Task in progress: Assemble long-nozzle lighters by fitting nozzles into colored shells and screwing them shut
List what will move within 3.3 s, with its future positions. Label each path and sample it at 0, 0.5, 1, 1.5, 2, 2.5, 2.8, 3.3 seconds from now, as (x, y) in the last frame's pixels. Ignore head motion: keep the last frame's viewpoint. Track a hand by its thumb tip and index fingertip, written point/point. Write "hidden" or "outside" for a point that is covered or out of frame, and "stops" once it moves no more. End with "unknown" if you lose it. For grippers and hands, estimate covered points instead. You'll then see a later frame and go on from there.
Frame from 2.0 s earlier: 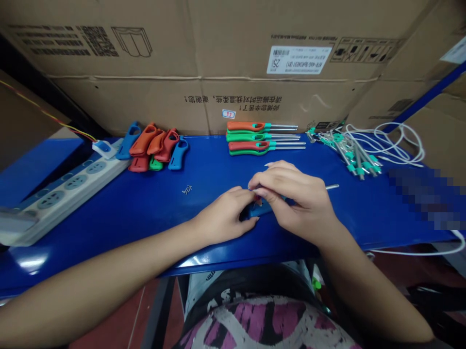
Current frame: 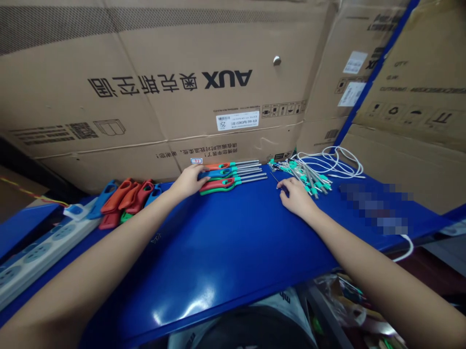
red lighter shell half: (141, 196) (141, 196) (143, 194) (146, 192) (173, 194) (203, 197) (219, 220) (220, 215)
red lighter shell half: (143, 198) (143, 198) (145, 196) (148, 194) (174, 197) (204, 199) (220, 223) (222, 221)
left hand: (209, 177)/(210, 172) (209, 177)/(208, 170) (156, 192)/(147, 188) (150, 195)/(139, 200) unknown
right hand: (282, 192)/(276, 189) (283, 192)/(276, 189) (276, 178)/(271, 178) (274, 170)/(270, 171) (271, 172)/(266, 173) (247, 202)/(243, 187) (233, 225)/(234, 218) (240, 210)/(238, 208)

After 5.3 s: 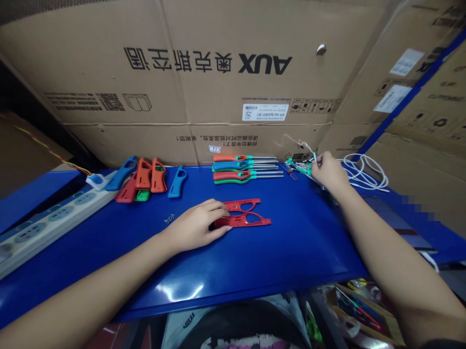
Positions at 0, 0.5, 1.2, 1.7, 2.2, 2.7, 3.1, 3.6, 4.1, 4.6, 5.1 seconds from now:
red lighter shell half: (239, 205) (230, 202) stops
red lighter shell half: (243, 220) (232, 218) stops
metal nozzle with teal collar and wires: (315, 160) (281, 170) (253, 198) (254, 208) (255, 213) stops
left hand: (229, 227)/(233, 220) (214, 221)/(214, 217) (223, 211)/(225, 193) (223, 208)/(227, 198) (223, 211)/(229, 208) (223, 214)/(230, 213) stops
right hand: (313, 164)/(314, 162) (283, 174)/(284, 172) (254, 202)/(252, 200) (256, 210)/(253, 212) (259, 214)/(258, 216) (259, 219)/(260, 220) (258, 215)/(260, 218) (258, 215)/(259, 219) (257, 217)/(259, 221) (258, 216)/(260, 220) (259, 215)/(267, 222)

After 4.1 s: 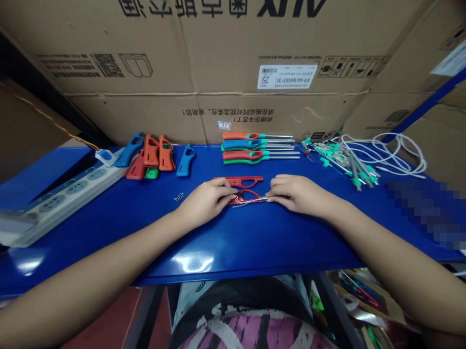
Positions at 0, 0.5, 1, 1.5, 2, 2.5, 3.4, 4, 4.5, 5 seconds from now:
left hand: (233, 196)/(241, 194) (232, 196)/(240, 194) (233, 197)/(240, 195) (235, 199)/(237, 195) (228, 206)/(239, 193) (230, 203)/(236, 192) (232, 202)/(233, 204) (237, 207)/(247, 205) (234, 213)/(247, 209) (235, 212)/(247, 208)
right hand: (269, 199)/(270, 203) (270, 198)/(271, 202) (271, 197)/(278, 204) (272, 197)/(277, 204) (271, 197)/(276, 204) (271, 198)/(276, 204) (268, 200)/(260, 196) (255, 203)/(253, 204) (259, 204)/(255, 206) (259, 205)/(256, 206)

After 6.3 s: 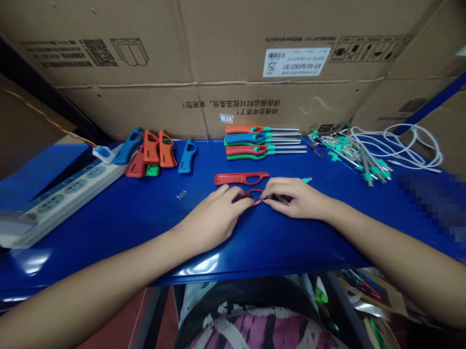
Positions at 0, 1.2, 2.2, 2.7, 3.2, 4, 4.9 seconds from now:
red lighter shell half: (250, 196) (252, 196) (254, 196) (252, 197) (249, 200) (248, 206) (245, 206)
metal nozzle with teal collar and wires: (277, 194) (297, 196) stops
small teal trigger: hidden hidden (308, 152) (289, 176) (280, 170) (262, 200) (257, 203)
left hand: (240, 209)/(257, 204) (239, 206)/(253, 202) (243, 204)/(252, 195) (247, 204)/(252, 197) (246, 206)/(253, 198) (247, 213)/(252, 204) (248, 212)/(252, 204)
right hand: (267, 202)/(261, 203) (287, 167)/(281, 165) (303, 154)/(305, 156) (297, 178)/(290, 174) (285, 175)/(286, 173) (273, 201)/(272, 204) (268, 206)/(268, 212)

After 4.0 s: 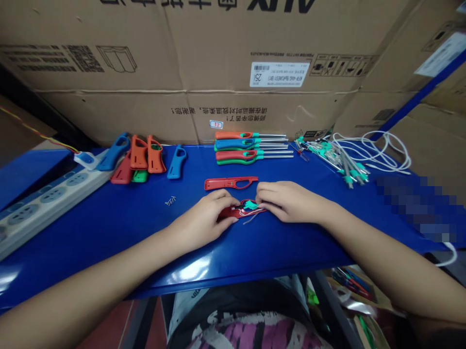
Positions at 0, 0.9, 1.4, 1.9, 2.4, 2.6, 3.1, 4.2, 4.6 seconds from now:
clear lighter gas tank: hidden hidden hidden hidden hidden hidden hidden (326, 152) (284, 154)
left hand: (236, 217)/(242, 208) (238, 216)/(241, 209) (238, 218)/(251, 202) (238, 218)/(250, 207) (236, 214)/(241, 207) (237, 213)/(241, 207) (233, 213)/(237, 207) (232, 212)/(239, 205) (242, 207)/(245, 193)
right hand: (261, 205)/(261, 208) (256, 210)/(257, 216) (260, 200)/(252, 196) (282, 166)/(277, 157) (301, 162)/(315, 153) (301, 161)/(315, 153) (320, 160)/(331, 155) (320, 157)/(322, 156) (283, 160)/(279, 160)

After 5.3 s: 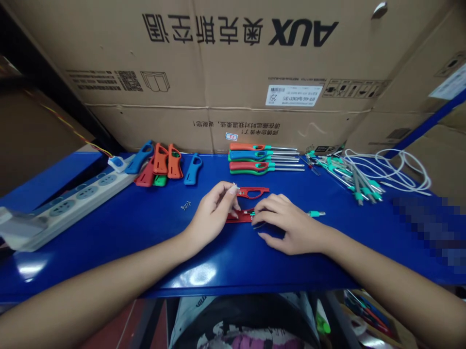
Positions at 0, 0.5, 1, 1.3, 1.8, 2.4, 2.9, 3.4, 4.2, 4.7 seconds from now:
red lighter shell half: (242, 216) (252, 218) stops
clear lighter gas tank: (234, 191) (237, 204) (245, 210) (246, 211) (246, 213) (245, 212) (245, 213) (245, 213) (246, 215) (248, 212)
left hand: (238, 188)/(239, 197) (244, 204)/(238, 204) (253, 214)/(255, 210) (254, 215)/(256, 209) (256, 218)/(258, 210) (256, 217)/(257, 210) (255, 217)/(257, 210) (255, 218)/(258, 211) (258, 220)/(258, 213) (256, 218)/(256, 206)
right hand: (263, 233)/(255, 229) (261, 209)/(257, 210) (263, 216)/(257, 213) (262, 216)/(256, 214) (262, 220)/(258, 220) (263, 214)/(262, 216) (263, 214)/(261, 217) (263, 215)/(261, 217) (262, 215)/(262, 220) (262, 208)/(263, 213)

